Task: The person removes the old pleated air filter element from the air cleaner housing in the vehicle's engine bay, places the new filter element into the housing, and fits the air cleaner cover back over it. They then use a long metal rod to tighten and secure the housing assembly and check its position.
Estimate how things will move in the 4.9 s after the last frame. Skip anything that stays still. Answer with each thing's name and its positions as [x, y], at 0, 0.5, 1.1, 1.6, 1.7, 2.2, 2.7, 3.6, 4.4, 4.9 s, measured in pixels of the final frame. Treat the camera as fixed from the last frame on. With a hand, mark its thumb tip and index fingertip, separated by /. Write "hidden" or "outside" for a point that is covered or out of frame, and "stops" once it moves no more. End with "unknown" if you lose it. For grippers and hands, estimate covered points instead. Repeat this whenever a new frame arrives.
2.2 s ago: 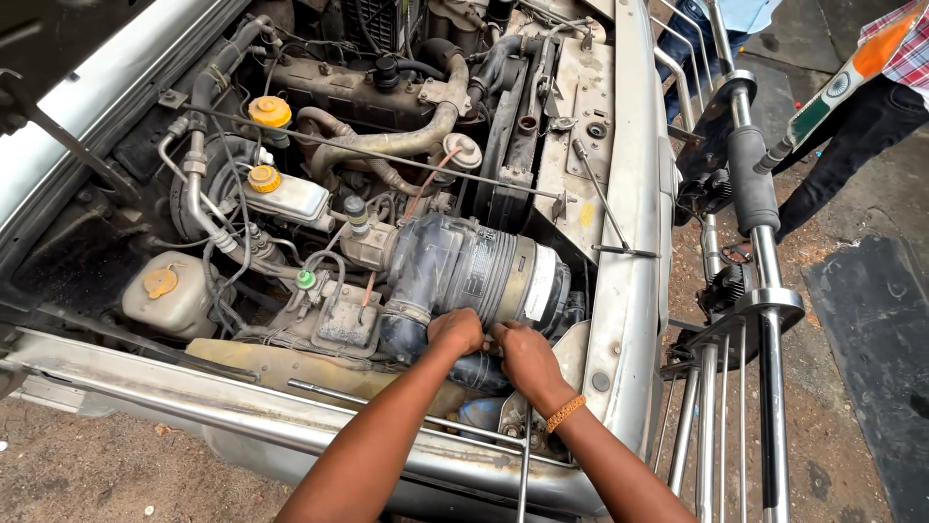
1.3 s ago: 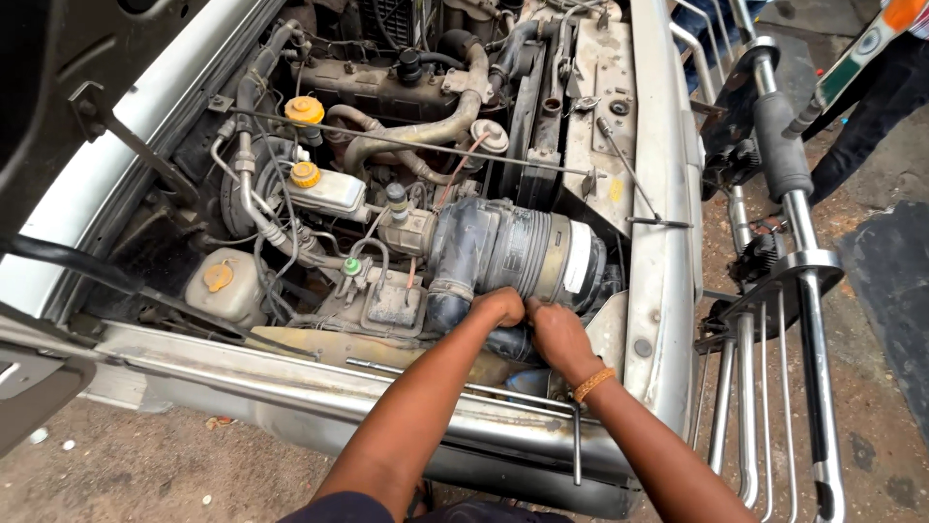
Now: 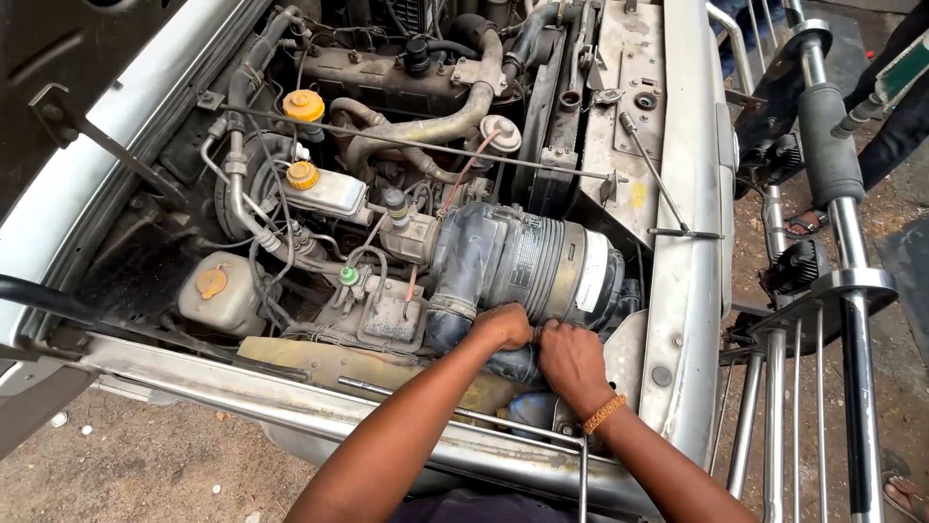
left hand: [516, 336]/[511, 333] [529, 316]/[533, 313] [514, 347]/[509, 351] [517, 334]/[507, 338] [519, 333]/[514, 333] [504, 324]/[505, 315] [484, 312]/[475, 292] [478, 310]/[426, 294] [474, 308]/[418, 293] [473, 306]/[417, 289]

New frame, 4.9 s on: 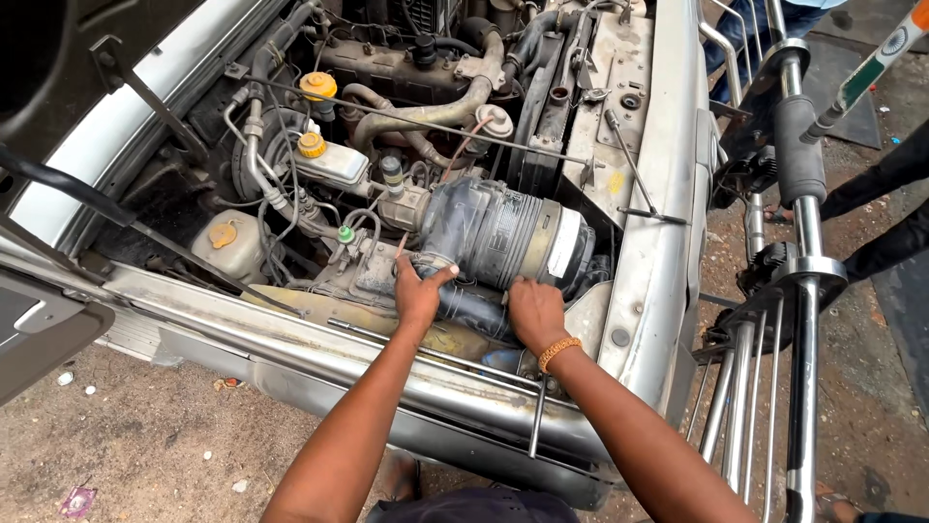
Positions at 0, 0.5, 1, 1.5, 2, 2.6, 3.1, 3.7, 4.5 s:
silver T-handle socket wrench: [447, 359] [447, 359] [447, 359] [447, 359] [447, 359] [455, 362] [530, 344] [554, 309] [543, 301]
right hand: [521, 292]/[521, 294] [518, 291]/[519, 299] [520, 293]/[520, 297] [519, 288]/[520, 294] [561, 386]/[533, 351] [542, 389]/[521, 368] [639, 385]/[627, 370] [676, 357]/[680, 348] [644, 345]/[647, 334]

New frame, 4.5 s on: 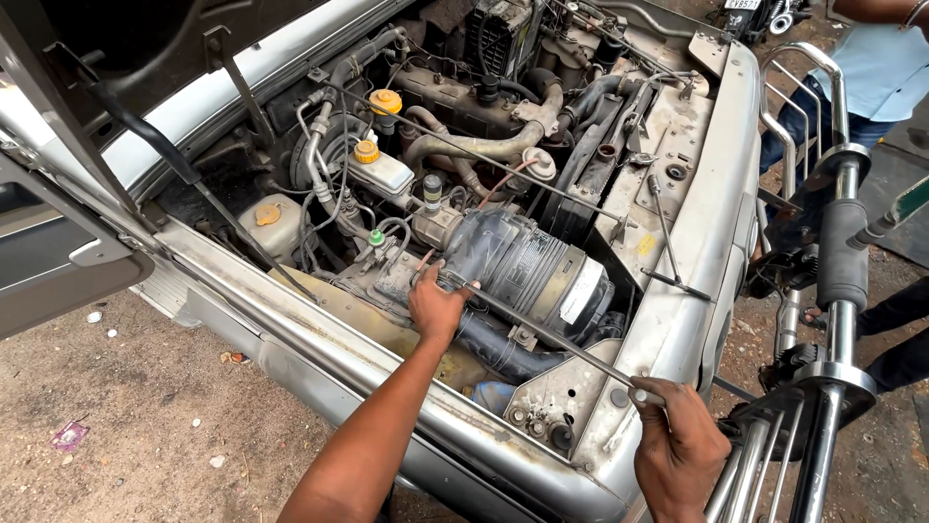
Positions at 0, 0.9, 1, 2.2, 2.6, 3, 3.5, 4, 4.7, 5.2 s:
silver T-handle socket wrench: [549, 334] [547, 319] [548, 323] [548, 305] [547, 304] [538, 301] [546, 289] [557, 287] [551, 289] [559, 292]
right hand: [636, 390]/[641, 380] [664, 353]/[651, 353] [661, 361]/[648, 360] [693, 295]/[658, 318] [653, 305]/[700, 256] [692, 311]/[650, 291] [690, 266]/[667, 304] [700, 295]/[738, 269] [690, 258]/[666, 298] [693, 308]/[732, 287]

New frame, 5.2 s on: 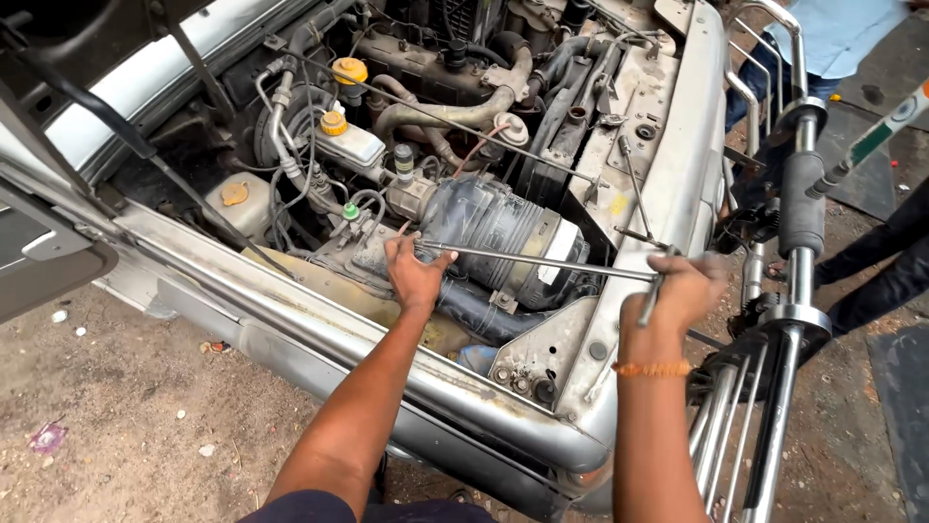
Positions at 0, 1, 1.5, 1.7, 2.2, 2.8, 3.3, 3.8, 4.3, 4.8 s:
left hand: [455, 255]/[417, 236] [451, 255]/[413, 238] [458, 260]/[422, 238] [456, 260]/[416, 240] [456, 256]/[410, 249] [458, 265]/[412, 253] [459, 262]/[413, 252] [459, 264]/[412, 252] [461, 268]/[414, 257] [536, 291]/[514, 246]
right hand: [666, 265]/[702, 243] [654, 208]/[624, 280] [659, 248]/[695, 212] [663, 230]/[640, 225] [630, 246]/[625, 266] [633, 266]/[660, 225] [698, 251]/[666, 247] [644, 259]/[623, 277] [626, 271]/[628, 222] [632, 266]/[674, 231]

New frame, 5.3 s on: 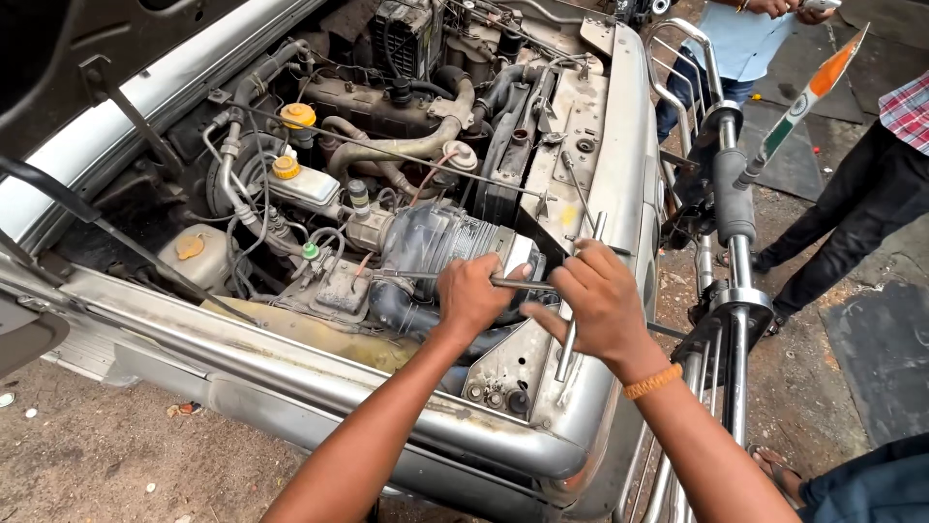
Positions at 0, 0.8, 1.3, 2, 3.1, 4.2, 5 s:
silver T-handle socket wrench: [486, 280] [462, 282] [468, 271] [466, 286] [499, 282] [445, 367] [448, 371]
left hand: [530, 269]/[493, 283] [554, 312]/[547, 266] [573, 348]/[578, 236] [575, 289]/[566, 301] [519, 316]/[522, 289] [426, 347]/[420, 343] [470, 242]/[454, 238]
right hand: [537, 291]/[560, 281] [557, 247]/[561, 279] [550, 281]/[564, 278] [560, 305]/[558, 309] [577, 275]/[579, 283] [516, 357]/[535, 360] [573, 272]/[589, 246]

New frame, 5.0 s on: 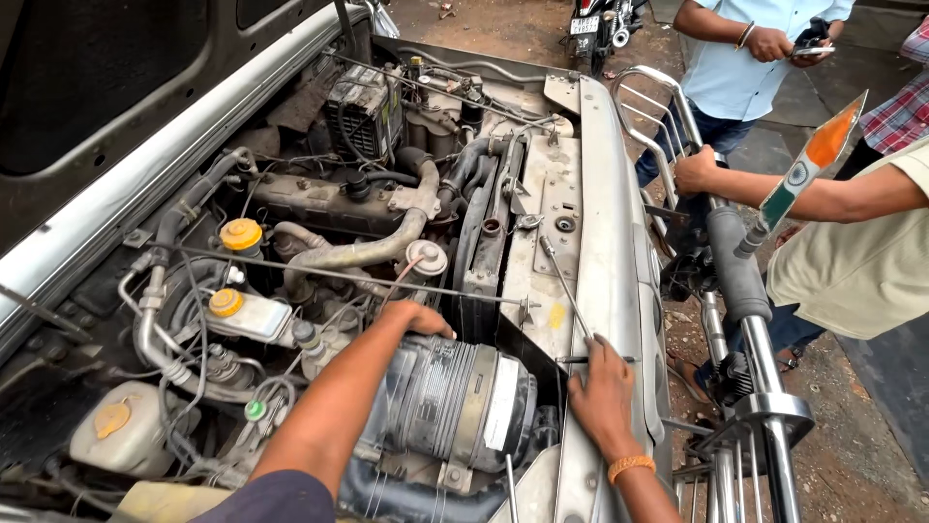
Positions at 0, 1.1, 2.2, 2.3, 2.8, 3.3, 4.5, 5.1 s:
black-handled T socket wrench: [570, 301] [572, 289] [628, 490] [628, 515] outside outside [540, 390] [583, 450]
left hand: [453, 339]/[436, 330] [463, 340]/[458, 341] [400, 471]/[379, 446] [442, 504]/[426, 474] [476, 495]/[465, 477] [472, 486]/[460, 473] [394, 511]/[386, 507] [448, 472]/[423, 484]
right hand: [578, 377]/[592, 342] [593, 365]/[592, 350] [746, 519]/[740, 507] outside [553, 487]/[555, 450] [517, 449]/[501, 441] [593, 408]/[593, 394] [607, 436]/[608, 422]

